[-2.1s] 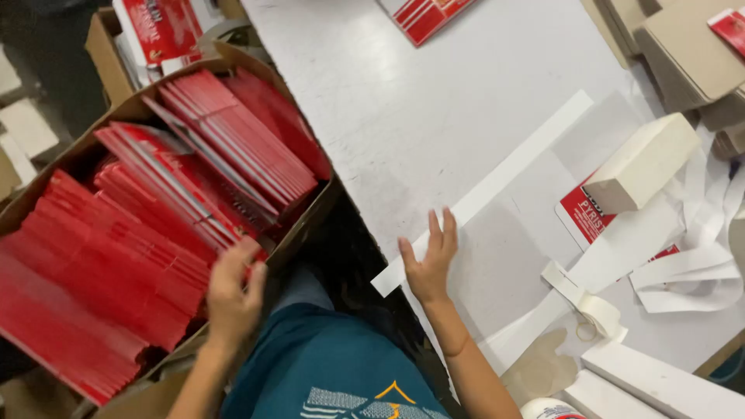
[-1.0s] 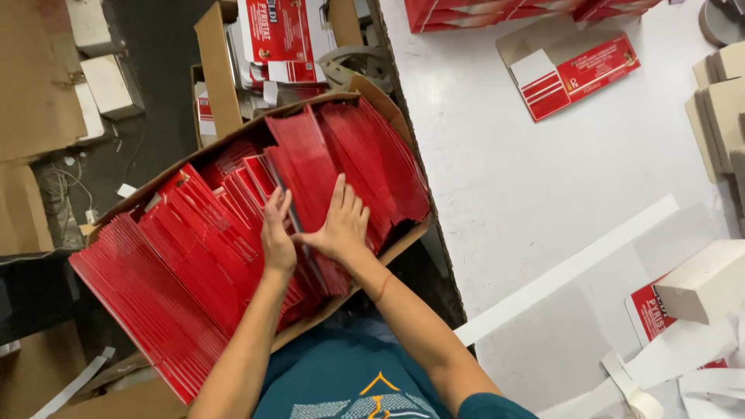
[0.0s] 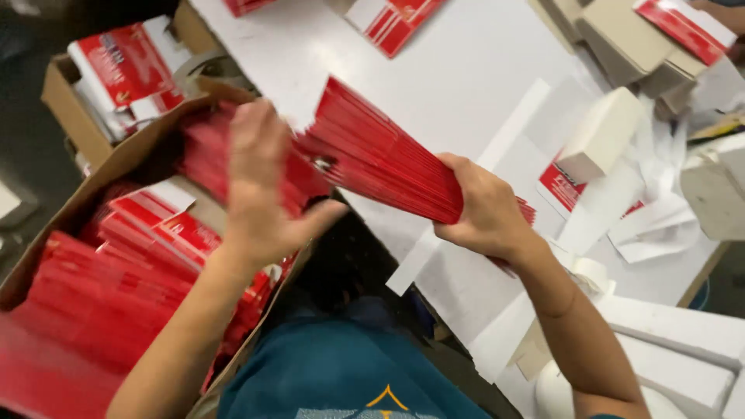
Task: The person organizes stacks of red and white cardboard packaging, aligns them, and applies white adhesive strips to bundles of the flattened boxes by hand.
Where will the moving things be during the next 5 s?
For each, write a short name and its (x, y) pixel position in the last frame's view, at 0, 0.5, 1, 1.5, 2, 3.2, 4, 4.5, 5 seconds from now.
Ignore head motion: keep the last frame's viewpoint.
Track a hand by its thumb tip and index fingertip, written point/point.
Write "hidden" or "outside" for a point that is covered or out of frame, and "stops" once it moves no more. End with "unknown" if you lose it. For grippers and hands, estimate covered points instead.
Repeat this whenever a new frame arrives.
stack of flat red cartons: (396, 163) (463, 186) (477, 204) (481, 214) (473, 207) (416, 144) (390, 195) (391, 165) (414, 186)
white paper strip: (477, 175) (477, 175) (477, 175) (477, 175) (477, 175) (478, 200) (479, 207) (508, 201) (508, 201)
left hand: (340, 205)/(282, 116) (412, 200)/(433, 136) (390, 205)/(412, 143) (383, 216)/(425, 141) (453, 228)/(475, 198) (397, 189)/(399, 172) (357, 208)/(364, 192) (357, 180)/(366, 164) (385, 177)/(382, 167)
right hand: (438, 220)/(440, 156) (497, 253)/(506, 169) (533, 285)/(543, 219) (526, 284)/(565, 217) (514, 279)/(557, 231) (429, 265)/(445, 236) (413, 308)/(426, 285) (496, 210)/(525, 187) (475, 163)/(476, 140)

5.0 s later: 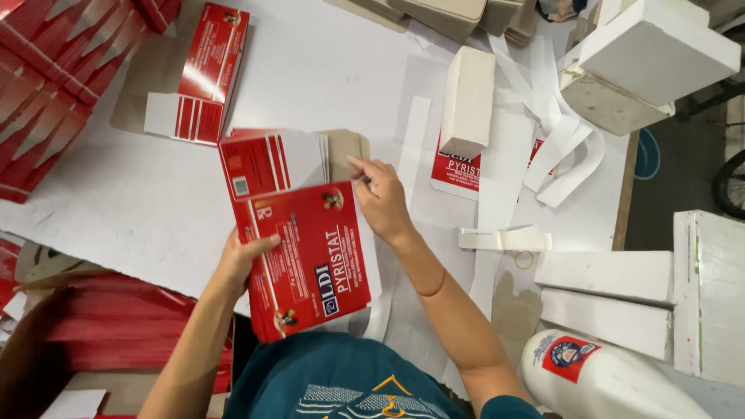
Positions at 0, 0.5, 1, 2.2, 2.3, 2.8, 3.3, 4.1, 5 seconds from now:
stack of flat red cartons: (300, 239) (309, 251) (352, 182) (326, 179) (350, 220) (386, 261) (380, 184) (349, 249) (325, 209)
left hand: (274, 238)/(275, 223) (286, 265)/(278, 233) (272, 224)/(277, 230) (297, 213)/(276, 145) (338, 257)/(354, 190) (397, 290)/(421, 230) (341, 245)/(315, 181) (322, 247)/(328, 233) (324, 268)/(290, 209)
right hand: (357, 186)/(348, 162) (329, 193)/(332, 176) (434, 142)/(455, 119) (402, 281)/(417, 247) (467, 263)/(475, 239) (534, 292)/(502, 243) (438, 239)/(481, 163) (432, 225)/(396, 217) (427, 211)/(400, 207)

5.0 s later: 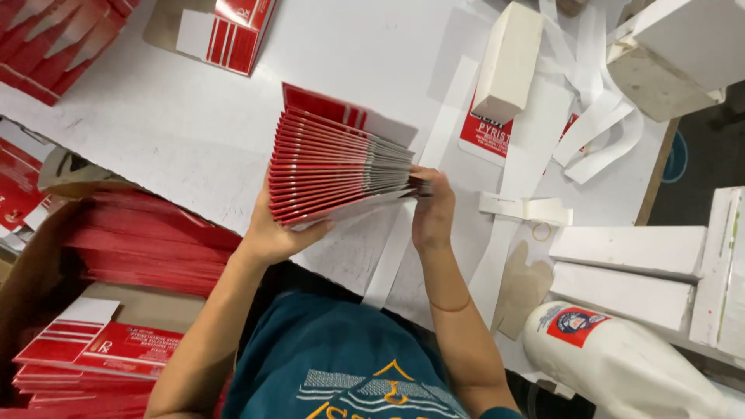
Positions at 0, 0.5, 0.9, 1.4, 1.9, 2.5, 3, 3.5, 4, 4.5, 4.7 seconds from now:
stack of flat red cartons: (338, 163) (329, 161) (331, 168) (364, 162) (357, 164) (346, 157) (341, 155) (339, 152) (344, 155) (367, 155) (372, 154)
white paper strip: (428, 163) (428, 163) (428, 163) (428, 163) (428, 163) (372, 186) (377, 181) (414, 175) (415, 214) stops
left hand: (331, 223)/(302, 158) (328, 211)/(321, 185) (345, 210)/(281, 159) (322, 208)/(322, 169) (386, 206)/(337, 142) (339, 144)/(308, 128) (333, 143)/(300, 132) (327, 138)/(296, 126) (349, 135)/(312, 127) (355, 132)/(350, 117) (355, 140)/(354, 112)
right hand: (442, 179)/(414, 172) (425, 176)/(406, 180) (427, 159)/(429, 139) (360, 144)/(379, 80) (357, 132)/(384, 71) (366, 184)/(362, 176) (389, 212)/(376, 193) (411, 217)/(409, 185) (406, 170)/(399, 147) (363, 123)/(374, 108) (365, 130)/(358, 127)

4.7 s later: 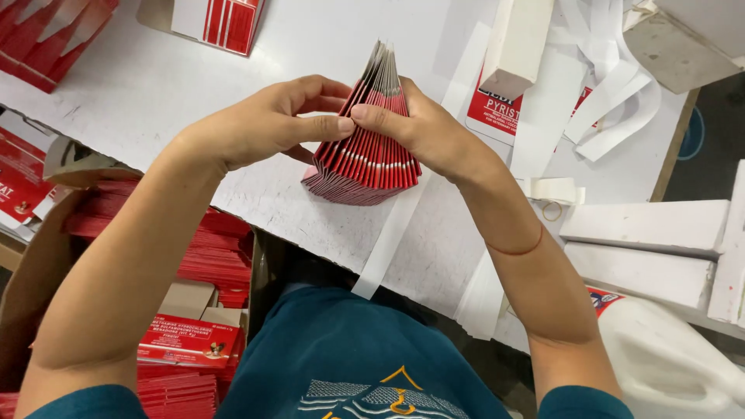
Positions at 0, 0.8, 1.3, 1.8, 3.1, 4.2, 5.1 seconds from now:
stack of flat red cartons: (367, 137) (373, 140) (373, 138) (375, 141) (390, 152) (374, 150) (378, 142)
small stack of flat red cartons: hidden hidden hidden hidden (263, 68) (317, 61) (317, 61)
left hand: (347, 122)/(347, 92) (346, 121)/(363, 61) (368, 148)/(363, 93) (371, 146)/(371, 93) (253, 124)/(213, 100) (383, 150)/(375, 101) (407, 164)/(385, 99)
right hand: (356, 112)/(352, 109) (369, 115)/(363, 97) (371, 112)/(366, 92) (376, 111)/(368, 95) (420, 124)/(417, 132) (399, 107)/(379, 111) (407, 103)/(380, 104)

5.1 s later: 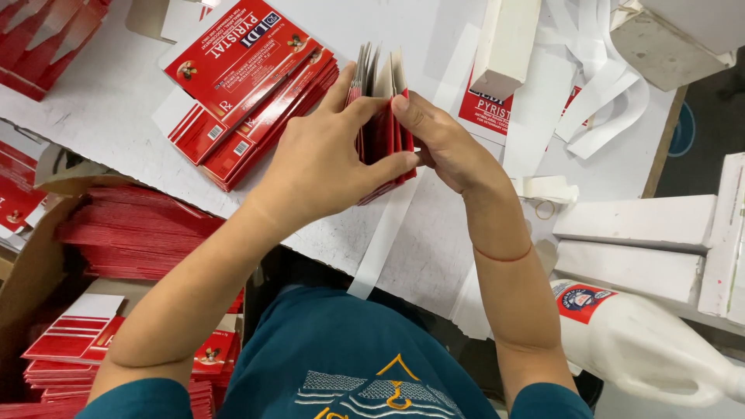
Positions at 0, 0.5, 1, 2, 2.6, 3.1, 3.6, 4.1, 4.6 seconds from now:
stack of flat red cartons: (378, 134) (364, 137) (299, 110) (239, 86) (206, 77) stops
white paper strip: (403, 196) (403, 196) (403, 196) (403, 196) (391, 150) (372, 191) stops
few flat red and beige cartons: hidden (409, 139) (398, 146) (459, 205) (495, 110) (437, 136) (440, 141) stops
stack of flat red cartons: hidden hidden hidden hidden hidden (89, 321) (89, 321) (122, 310) (82, 324)
left hand: (405, 156)/(383, 96) (394, 197)/(336, 137) (341, 174)/(298, 156) (211, 80)/(206, 56) (362, 246)/(378, 210) (176, 298)/(133, 295) (73, 287)/outside (108, 285)/(37, 312) (101, 261)/outside
right hand: (404, 99)/(377, 103) (387, 150)/(388, 95) (397, 159)/(390, 117) (517, 247)/(514, 241) (544, 203)/(549, 190) (466, 182)/(469, 172) (469, 186)/(470, 176) (474, 192)/(475, 182) (474, 191)/(476, 182)

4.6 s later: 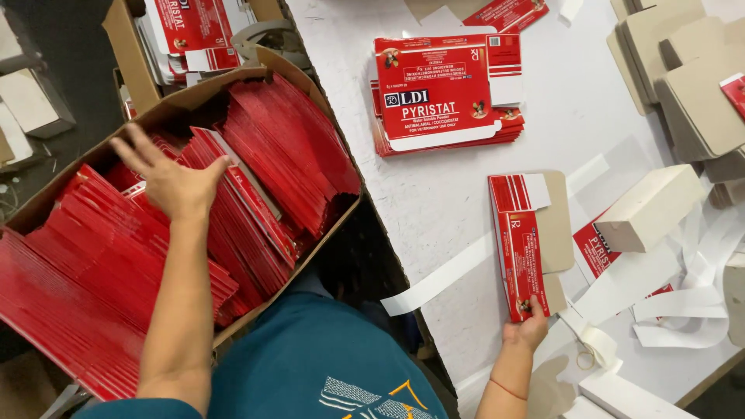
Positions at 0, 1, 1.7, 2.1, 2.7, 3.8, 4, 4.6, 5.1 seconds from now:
few flat red and beige cartons: (527, 242) (539, 254) (538, 372) hidden hidden hidden hidden hidden hidden
stack of flat red cartons: (239, 204) (260, 171) (565, 249) (630, 231) (572, 242) (611, 285) (611, 281) (618, 283) (620, 282)
left hand: (230, 159)/(131, 125) (181, 171)/(155, 148) (488, 201)/(511, 187) (529, 234)/(560, 157) (529, 248)/(536, 204) (568, 323)/(583, 277) (633, 301)/(594, 256) (636, 304)/(626, 271) (642, 317)/(639, 274)
right hand: (536, 297)/(539, 290) (565, 318)/(573, 304) (609, 356)/(609, 324) (645, 331)/(688, 306) (575, 286)/(596, 272) (640, 305)/(632, 274) (645, 297)/(629, 269) (647, 298)/(623, 272) (653, 297)/(628, 270)

